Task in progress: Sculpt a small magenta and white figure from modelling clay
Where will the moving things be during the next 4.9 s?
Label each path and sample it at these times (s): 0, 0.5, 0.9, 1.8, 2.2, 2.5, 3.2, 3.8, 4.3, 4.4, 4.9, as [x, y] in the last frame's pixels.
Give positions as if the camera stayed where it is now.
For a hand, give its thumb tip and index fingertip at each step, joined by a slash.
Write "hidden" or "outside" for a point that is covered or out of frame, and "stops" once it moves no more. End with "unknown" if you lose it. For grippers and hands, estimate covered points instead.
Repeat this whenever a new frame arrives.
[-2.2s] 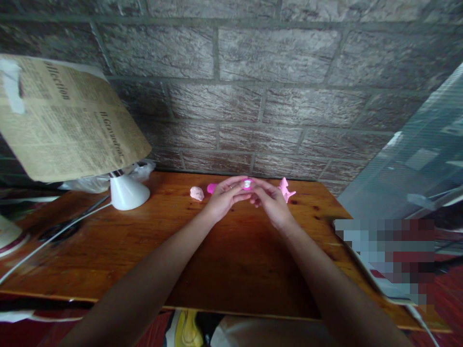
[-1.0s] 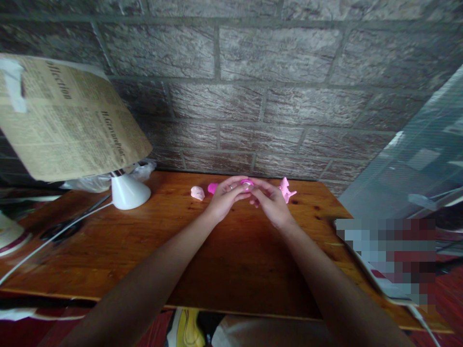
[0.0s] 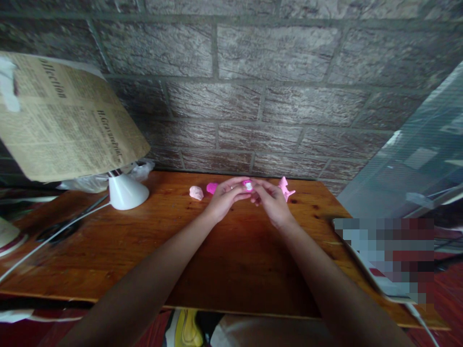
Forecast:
left hand: [249, 187]/[250, 181] [249, 186]/[248, 182] [247, 186]/[248, 182] [251, 192]/[249, 178] [251, 185]/[246, 177] [255, 185]/[248, 176] [248, 181]/[249, 175] [253, 184]/[248, 171] [252, 186]/[248, 172] [253, 186]/[249, 175] [253, 188]/[247, 176]
right hand: [251, 184]/[246, 184] [250, 187]/[245, 184] [249, 186]/[245, 185] [253, 182]/[249, 183] [253, 179]/[248, 180] [252, 178]/[248, 179] [256, 180]/[249, 178] [256, 179]/[251, 177] [258, 179]/[252, 174] stops

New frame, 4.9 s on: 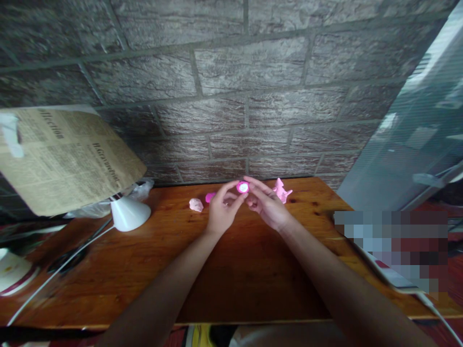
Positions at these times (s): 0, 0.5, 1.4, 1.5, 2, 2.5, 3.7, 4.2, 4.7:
right hand: [248, 186]/[244, 179] [248, 186]/[245, 182] [247, 187]/[246, 185] [247, 188]/[244, 186] stops

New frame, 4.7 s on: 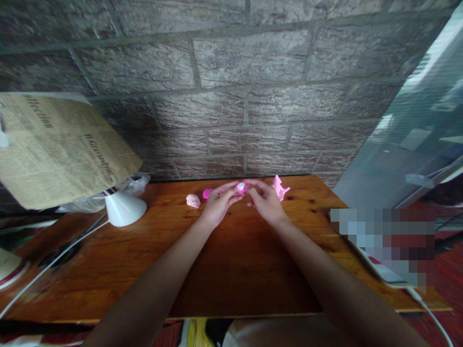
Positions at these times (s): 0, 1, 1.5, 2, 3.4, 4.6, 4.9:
left hand: [241, 189]/[241, 183] [238, 188]/[239, 184] [241, 190]/[242, 184] [244, 193]/[244, 185] [241, 195]/[243, 188] [244, 196]/[241, 192] [243, 196]/[240, 192]
right hand: [245, 186]/[240, 184] [242, 188]/[240, 186] [244, 187]/[241, 186] [244, 190]/[240, 187] [241, 193]/[239, 190] stops

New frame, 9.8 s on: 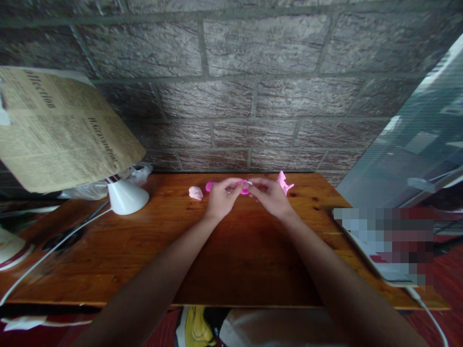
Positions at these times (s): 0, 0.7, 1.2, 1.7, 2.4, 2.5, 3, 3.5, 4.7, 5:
small white clay piece: [249, 182] [249, 183] [248, 183] [249, 183] [257, 181] [256, 183] [256, 185] [260, 185] [260, 186] hidden
right hand: [243, 186]/[243, 185] [245, 185]/[244, 181] [245, 186]/[244, 183] [247, 185]/[246, 181] [251, 182]/[249, 179] [249, 184]/[248, 182] [249, 184]/[246, 187] [255, 183]/[251, 186] [254, 186]/[250, 188] [256, 182]/[253, 183]

